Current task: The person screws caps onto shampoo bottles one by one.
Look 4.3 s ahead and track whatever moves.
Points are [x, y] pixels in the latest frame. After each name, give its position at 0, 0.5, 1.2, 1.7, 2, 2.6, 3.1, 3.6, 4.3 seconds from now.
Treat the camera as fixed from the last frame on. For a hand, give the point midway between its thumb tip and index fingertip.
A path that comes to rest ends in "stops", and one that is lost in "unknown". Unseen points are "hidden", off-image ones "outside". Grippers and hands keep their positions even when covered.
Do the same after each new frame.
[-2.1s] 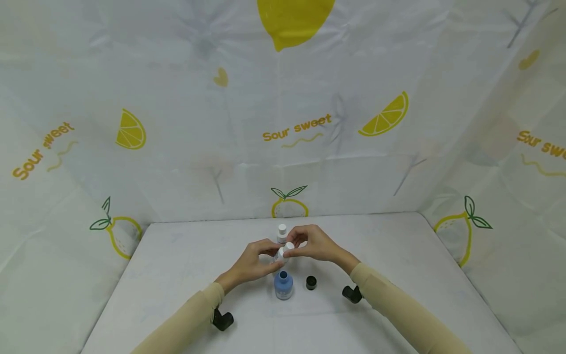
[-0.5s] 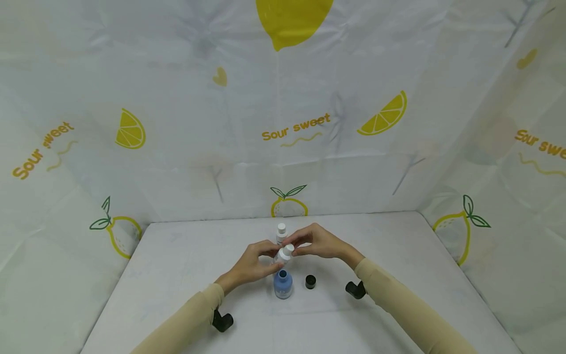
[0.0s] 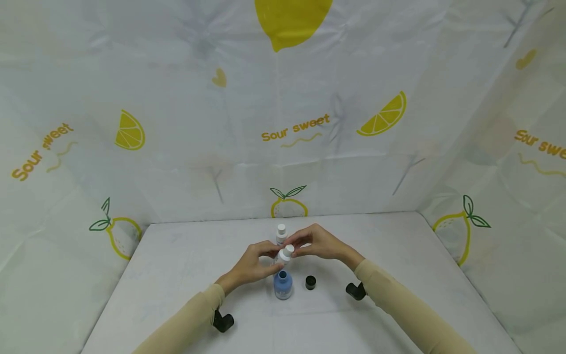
black bottle cap: [310, 282] [310, 282] [310, 282] [310, 282] [310, 282] [310, 282] [310, 282] [310, 281] [306, 269]
left hand: [291, 260] [292, 258] [293, 261] [293, 261] [292, 261] [277, 271] [286, 283] stops
right hand: [295, 253] [295, 251] [299, 250] [309, 254] [311, 256] [316, 267] [316, 282] [316, 284] [312, 271]

